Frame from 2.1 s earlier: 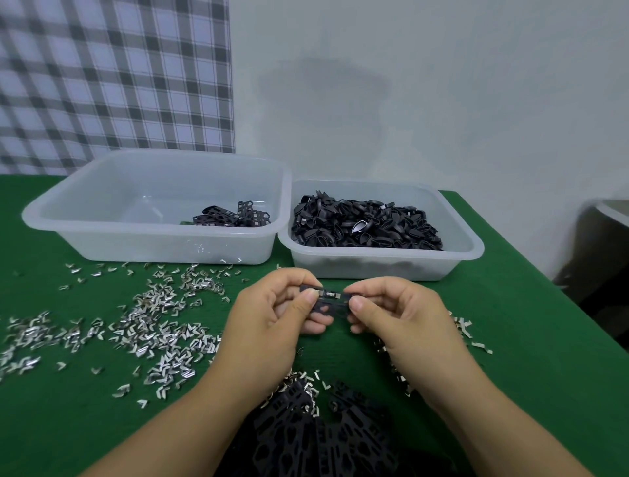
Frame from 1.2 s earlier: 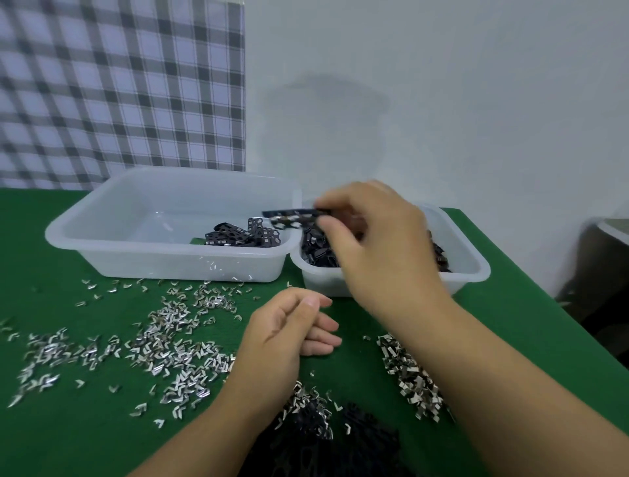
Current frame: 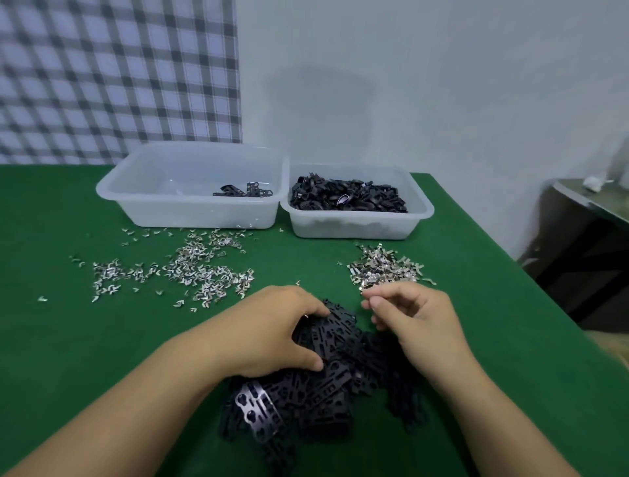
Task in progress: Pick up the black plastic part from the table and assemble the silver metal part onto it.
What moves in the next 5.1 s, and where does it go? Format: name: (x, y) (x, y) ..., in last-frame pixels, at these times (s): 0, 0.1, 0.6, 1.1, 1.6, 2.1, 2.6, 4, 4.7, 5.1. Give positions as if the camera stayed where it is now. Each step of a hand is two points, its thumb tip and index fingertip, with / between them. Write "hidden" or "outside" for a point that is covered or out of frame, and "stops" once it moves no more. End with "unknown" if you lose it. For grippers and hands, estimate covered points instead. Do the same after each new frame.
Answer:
black perforated plastic plate: hidden hidden (320, 328) (334, 245) (330, 245) (311, 247) (310, 252) (315, 261) stops
small silver metal clip: hidden hidden hidden hidden hidden hidden hidden (338, 259) (325, 255) (318, 254)
left hand: (330, 362)/(338, 300) (330, 355)/(340, 297) (330, 344)/(340, 320) (312, 246)/(320, 243) (309, 241)/(314, 226) (304, 245)/(311, 236) (305, 248)/(309, 244) (311, 252)/(321, 249) (323, 261)/(325, 256) (314, 252)/(315, 251)
right hand: (369, 301)/(362, 294) (368, 301)/(361, 294) (349, 291)/(341, 287) (349, 236)/(336, 234) (344, 247)/(349, 239) (360, 245)/(350, 244) (362, 249)/(352, 246) (342, 253)/(342, 253) (317, 258)/(320, 260) (322, 258)/(322, 249)

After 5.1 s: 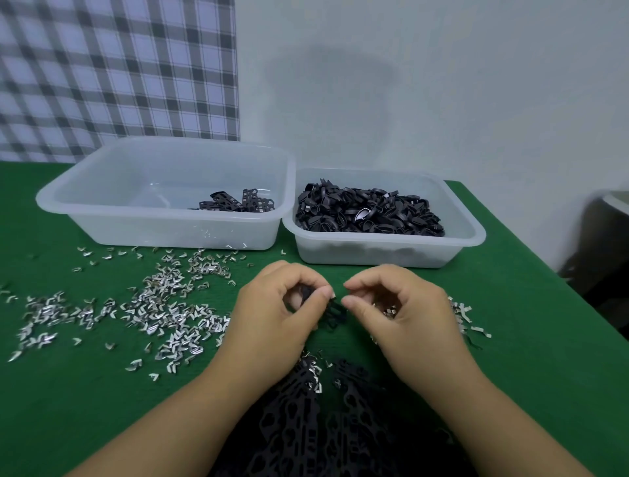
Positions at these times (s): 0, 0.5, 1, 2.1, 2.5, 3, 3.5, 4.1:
black perforated plastic plate: (325, 308) (332, 311) (334, 295) (332, 296) (334, 295) (319, 277) (319, 285) (329, 316)
small silver metal clip: (333, 295) (337, 289) (338, 289) (337, 293) (327, 283) (314, 270) (315, 278) hidden
left hand: (327, 291)/(330, 292) (331, 291)/(334, 295) (329, 300)/(324, 288) (334, 303)/(332, 298) (334, 302)/(333, 297) (307, 276)/(311, 264) (309, 284)/(324, 262) (340, 302)/(342, 307)
right hand: (339, 301)/(341, 292) (343, 293)/(341, 292) (351, 294)/(349, 291) (344, 297)/(341, 295) (341, 293)/(337, 295) (347, 303)/(337, 298) (339, 309)/(342, 309) (339, 300)/(341, 301)

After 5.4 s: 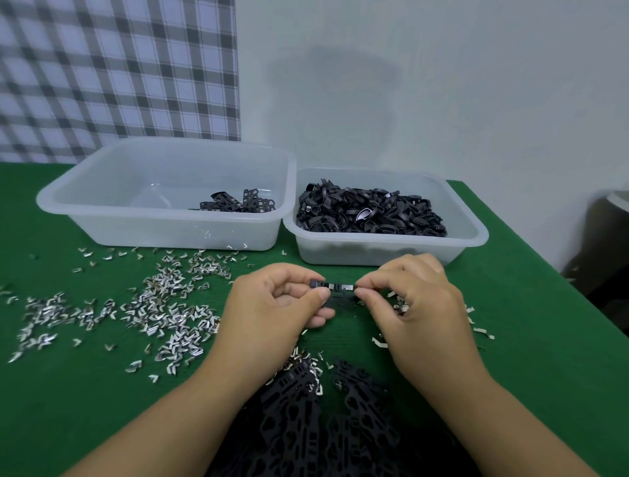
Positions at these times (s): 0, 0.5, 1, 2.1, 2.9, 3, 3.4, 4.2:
black perforated plastic plate: (334, 294) (334, 294) (335, 295) (334, 288) (309, 266) (312, 267) (321, 282) (330, 288)
small silver metal clip: (331, 286) (331, 285) (332, 287) (334, 282) (304, 260) (306, 261) hidden hidden
small silver metal clip: (347, 287) (345, 288) (346, 288) (343, 283) (312, 259) (314, 261) hidden hidden
left hand: (326, 292)/(328, 285) (327, 292)/(327, 285) (326, 293)/(329, 285) (322, 292)/(333, 276) (295, 270)/(297, 253) (298, 272)/(298, 255) (316, 285)/(320, 280) (331, 294)/(333, 289)
right hand: (360, 290)/(360, 289) (355, 291)/(356, 289) (355, 290)/(356, 290) (346, 281)/(345, 287) (295, 333)/(294, 334) (301, 328)/(302, 331) (342, 289)/(333, 273) (342, 284)/(346, 284)

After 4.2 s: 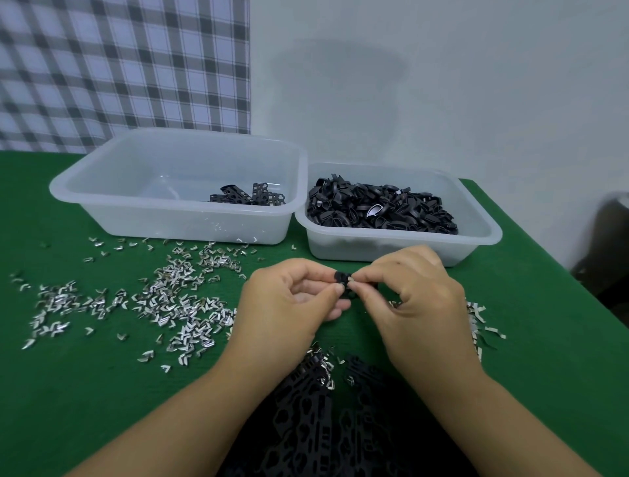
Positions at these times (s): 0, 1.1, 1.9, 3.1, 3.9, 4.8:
black perforated plastic plate: (343, 283) (350, 285) (323, 268) (348, 285) (349, 289) (350, 296)
small silver metal spring: hidden hidden hidden (344, 277) (347, 280) (354, 289)
left hand: (343, 289)/(346, 284) (337, 289)/(332, 274) (306, 269)/(311, 253) (333, 286)/(340, 271) (340, 290)/(345, 279) (339, 290)/(342, 287)
right hand: (355, 279)/(359, 280) (345, 287)/(336, 284) (316, 348)/(318, 346) (366, 280)/(361, 275) (360, 280)/(360, 279) (371, 251)/(357, 242)

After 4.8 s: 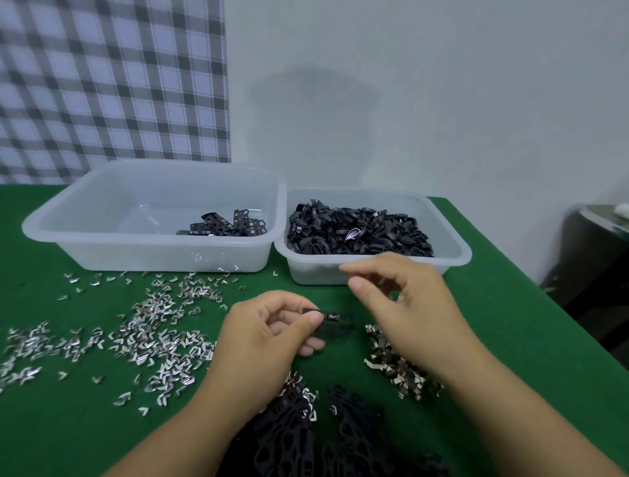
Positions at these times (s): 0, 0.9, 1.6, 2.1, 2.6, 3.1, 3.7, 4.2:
black perforated plastic plate: (329, 324) (330, 328) (319, 311) (324, 309) (326, 313) (324, 315) (326, 317) (323, 311)
small silver metal spring: (333, 317) (334, 318) (318, 301) (320, 300) (323, 304) stops
small black plastic lever: hidden hidden (362, 244) (349, 300) (348, 305) (347, 309) (344, 312) (342, 306)
left hand: (319, 318)/(322, 315) (319, 319)/(320, 320) (306, 301)/(305, 306) (306, 301)/(307, 304) (309, 304)/(310, 304) stops
right hand: (348, 279)/(334, 270) (366, 239)/(361, 236) (363, 245)/(360, 236) (351, 305)/(345, 297) (348, 307)/(350, 305) (345, 310)/(347, 310) (346, 313)/(333, 310) (342, 309)/(330, 307)

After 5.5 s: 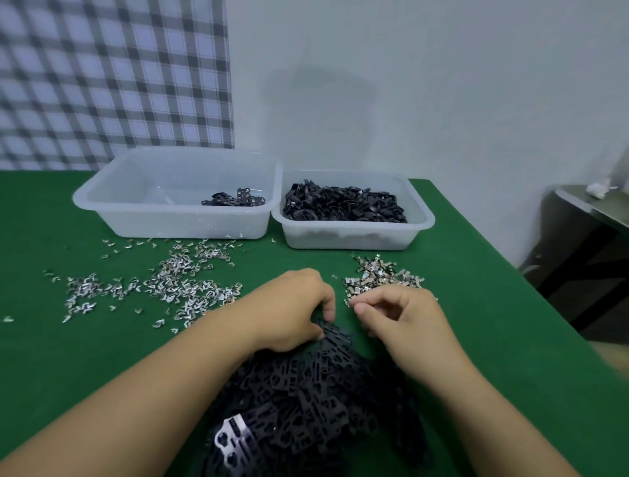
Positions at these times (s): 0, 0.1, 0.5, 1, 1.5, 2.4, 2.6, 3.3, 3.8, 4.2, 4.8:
black perforated plastic plate: (332, 333) (333, 328) (339, 281) (307, 253) (311, 258) (314, 278) (309, 275) (307, 270) (311, 279) (317, 265) (320, 269)
left hand: (329, 332)/(336, 317) (326, 330)/(329, 316) (328, 278)/(330, 275) (301, 257)/(304, 248) (305, 260)/(306, 253) (322, 263)/(328, 268) (316, 267)/(321, 275) (317, 267)/(325, 263) (315, 269)/(320, 274) (320, 273)/(303, 258) (317, 273)/(317, 260)
right hand: (352, 307)/(348, 310) (355, 304)/(350, 307) (351, 270)/(340, 259) (351, 260)/(341, 257) (334, 282)/(343, 286) (323, 278)/(323, 271) (315, 284)/(316, 275) (322, 274)/(314, 264) (327, 267)/(324, 264) (333, 259)/(333, 260) (331, 266)/(331, 263)

